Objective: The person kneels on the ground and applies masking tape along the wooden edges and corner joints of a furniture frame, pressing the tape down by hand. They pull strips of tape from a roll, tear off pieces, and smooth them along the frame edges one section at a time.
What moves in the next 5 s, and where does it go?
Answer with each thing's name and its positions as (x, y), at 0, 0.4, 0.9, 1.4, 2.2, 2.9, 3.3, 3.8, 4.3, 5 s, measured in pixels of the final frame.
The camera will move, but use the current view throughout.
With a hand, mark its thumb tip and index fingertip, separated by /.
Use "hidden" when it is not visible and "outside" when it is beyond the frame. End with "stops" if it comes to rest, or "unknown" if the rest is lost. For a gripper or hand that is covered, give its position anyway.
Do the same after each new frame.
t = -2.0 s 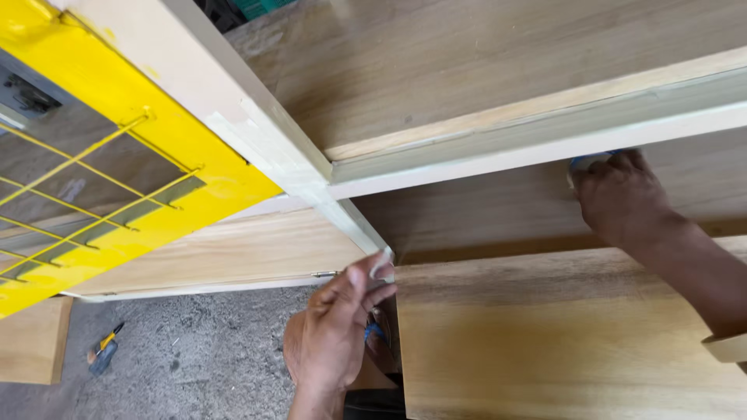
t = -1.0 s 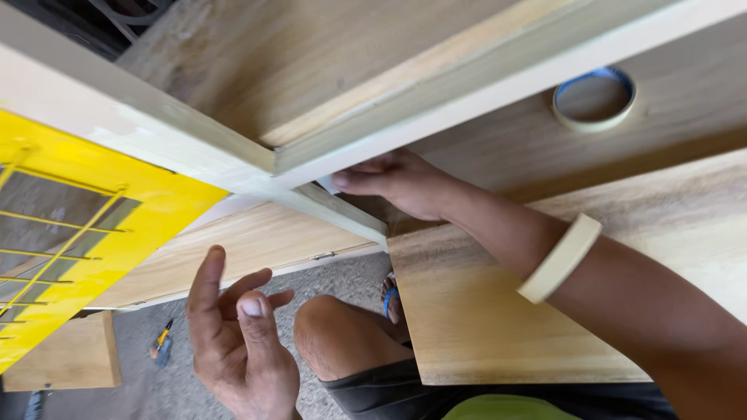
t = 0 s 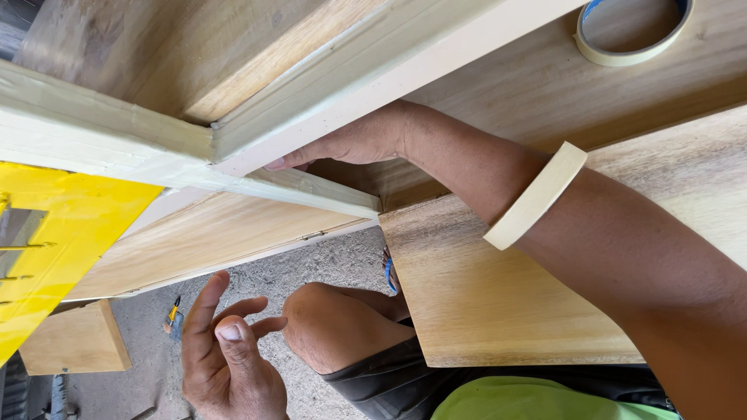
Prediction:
masking tape roll with blue core: (633, 26) (633, 26) (633, 26) (633, 26) (633, 26) (633, 26) (633, 26) (633, 26) outside outside
left hand: (231, 317)/(216, 284) (251, 312)/(240, 285) (292, 305)/(280, 281) (323, 295)/(314, 280) (336, 325)/(322, 318) (281, 279)/(272, 267) (247, 255)/(236, 242) (288, 275)/(282, 262) (389, 275)/(393, 252) (495, 339)/(530, 290)
right hand: (275, 165)/(263, 137) (291, 162)/(277, 155) (282, 133)/(270, 127) (292, 147)/(279, 139) (314, 127)/(306, 125) (324, 127)/(310, 118) (345, 128)/(332, 124) (331, 185)/(344, 125) (610, 50)/(618, 36) outside

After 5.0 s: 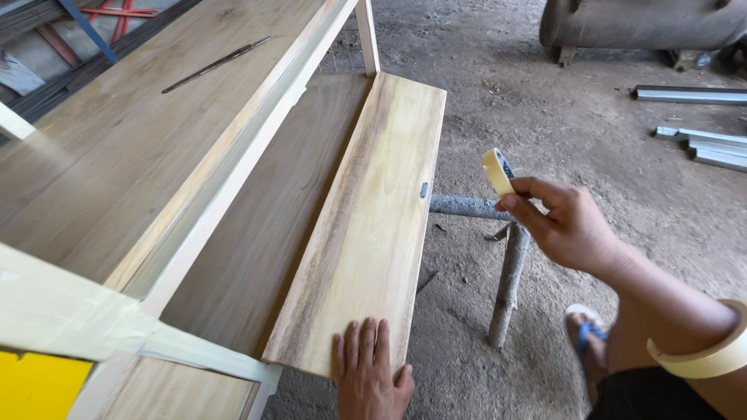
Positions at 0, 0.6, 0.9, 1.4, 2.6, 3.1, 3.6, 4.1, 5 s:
masking tape roll with blue core: (500, 175) (552, 147) (542, 143) (553, 136) (489, 115) (426, 113) (405, 65) (408, 70) (412, 59)
left hand: (406, 365)/(377, 317) (547, 222)/(513, 199) (528, 223)/(490, 223) (499, 232)/(476, 229) unknown
right hand: (507, 204)/(501, 196) (561, 163)/(549, 162) (547, 152)/(538, 154) (555, 141)/(546, 143) (490, 113)/(489, 115) (431, 117)/(430, 119) (421, 72)/(415, 74) (420, 82)/(413, 81) (426, 79)/(419, 77)

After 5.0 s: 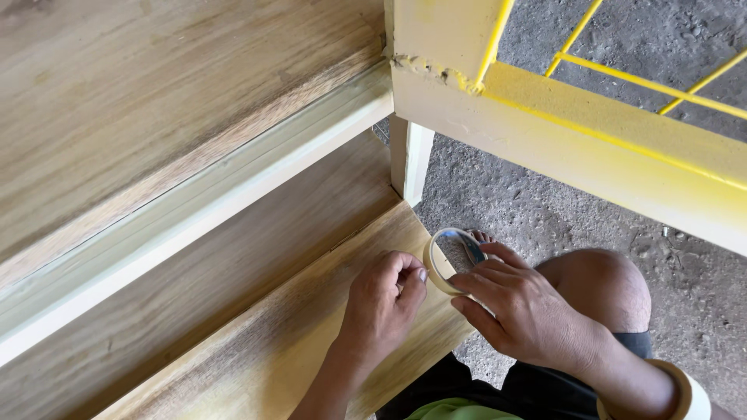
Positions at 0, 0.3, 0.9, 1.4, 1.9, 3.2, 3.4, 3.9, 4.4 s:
masking tape roll with blue core: (455, 261) (452, 281) (463, 285) (445, 264) (412, 274) (255, 213) stops
strip of masking tape: hidden hidden (411, 282) (385, 278) (374, 292) (366, 212) (400, 202) (400, 196) (407, 186)
left hand: (425, 273)/(420, 271) (426, 290)/(418, 292) (394, 288)/(394, 292) (357, 295)/(363, 294) (394, 298)/(365, 259) (357, 226)/(361, 214) (388, 204)/(390, 184) (393, 209)/(395, 200) (396, 189)/(396, 192)
right hand: (456, 304)/(453, 284) (453, 317)/(457, 306) (436, 300)/(466, 297) (430, 286)/(439, 275) (407, 303)/(405, 289) (373, 224)/(371, 203) (410, 200)/(412, 198) (409, 208)/(406, 186) (427, 195)/(439, 199)

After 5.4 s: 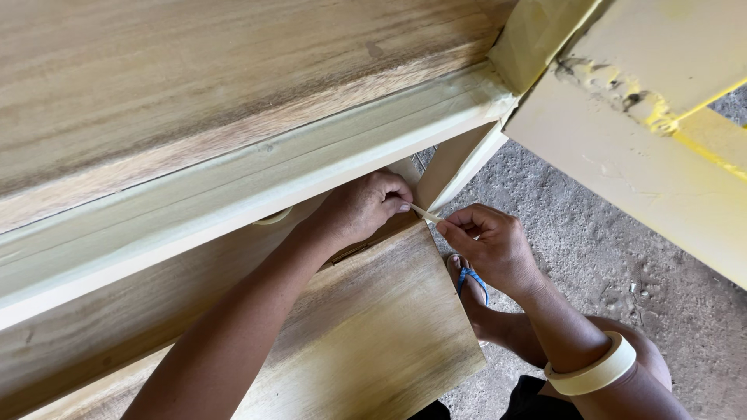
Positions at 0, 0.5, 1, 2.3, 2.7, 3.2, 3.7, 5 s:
masking tape roll with blue core: (272, 216) (272, 216) (272, 216) (272, 216) (272, 216) (272, 216) (270, 196) (459, 351)
left hand: (411, 206)/(407, 205) (405, 200)/(405, 187) (404, 190)/(407, 186) (398, 204)/(398, 208) (385, 197)/(407, 196) (392, 186)/(406, 178) (288, 212)/(282, 197) (394, 335)/(387, 326)
right hand: (444, 229)/(450, 230) (441, 232)/(444, 232) (440, 233)/(442, 231) (446, 227)/(465, 230) (437, 220)/(462, 220) (424, 215)/(445, 202) (476, 201)/(477, 208) (429, 369)/(428, 341)

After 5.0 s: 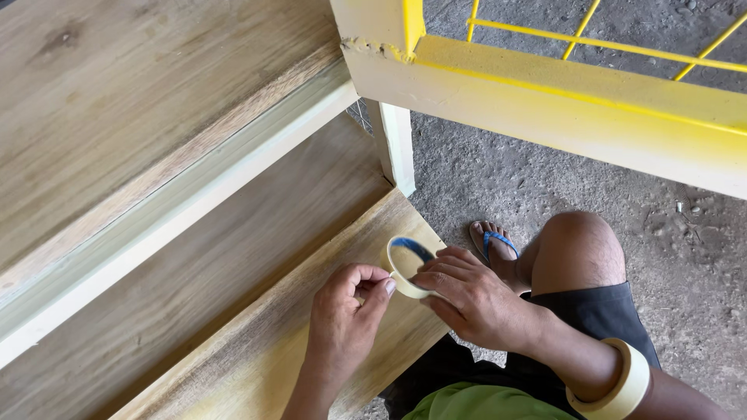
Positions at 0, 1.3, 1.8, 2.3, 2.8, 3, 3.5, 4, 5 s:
masking tape roll with blue core: (413, 267) (442, 252) (417, 229) (409, 233) (301, 198) (269, 205) stops
strip of masking tape: hidden (398, 274) (375, 241) (395, 263) (266, 260) (277, 263) (335, 223) (384, 189) (402, 170)
left hand: (390, 284)/(386, 279) (371, 279)/(369, 282) (368, 265)/(338, 227) (395, 276)/(392, 274) (272, 286)/(270, 272) (282, 276)/(279, 260) (335, 235)/(333, 226) (381, 201)/(382, 189) (387, 160)/(388, 163)
right hand: (425, 305)/(418, 282) (433, 277)/(442, 270) (421, 259)/(416, 248) (405, 272)/(407, 265) (309, 226)/(301, 220) (292, 237)/(266, 217) (342, 234)/(332, 214) (395, 190)/(403, 196) (421, 184)/(427, 182)

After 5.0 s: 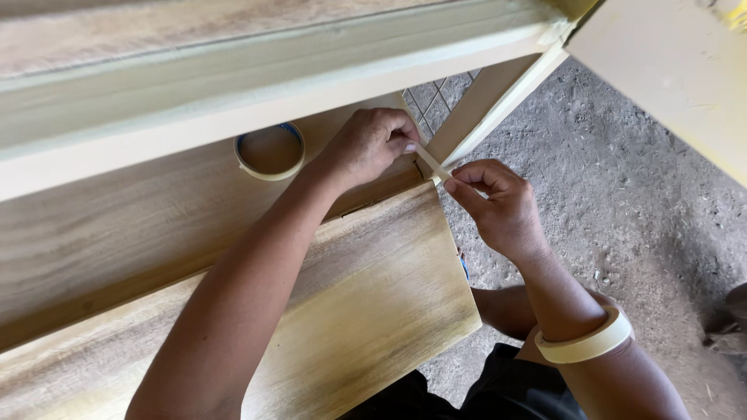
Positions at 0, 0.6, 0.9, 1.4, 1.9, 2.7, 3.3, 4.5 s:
strip of masking tape: (432, 162) (432, 166) (428, 170) (430, 167) (428, 170) (428, 170) (425, 179) (420, 181)
left hand: (418, 145)/(416, 148) (415, 148)/(415, 149) (412, 151)/(411, 151) (414, 145)/(416, 146) (413, 151)/(412, 150) (423, 147)/(429, 146) (413, 170)/(419, 163) (394, 148)/(419, 146)
right hand: (451, 185)/(456, 185) (451, 188)/(457, 189) (447, 193)/(452, 192) (449, 190)/(453, 188) (446, 194)/(450, 190) (448, 178)/(454, 176) (440, 177)/(452, 168) (435, 178)/(445, 177)

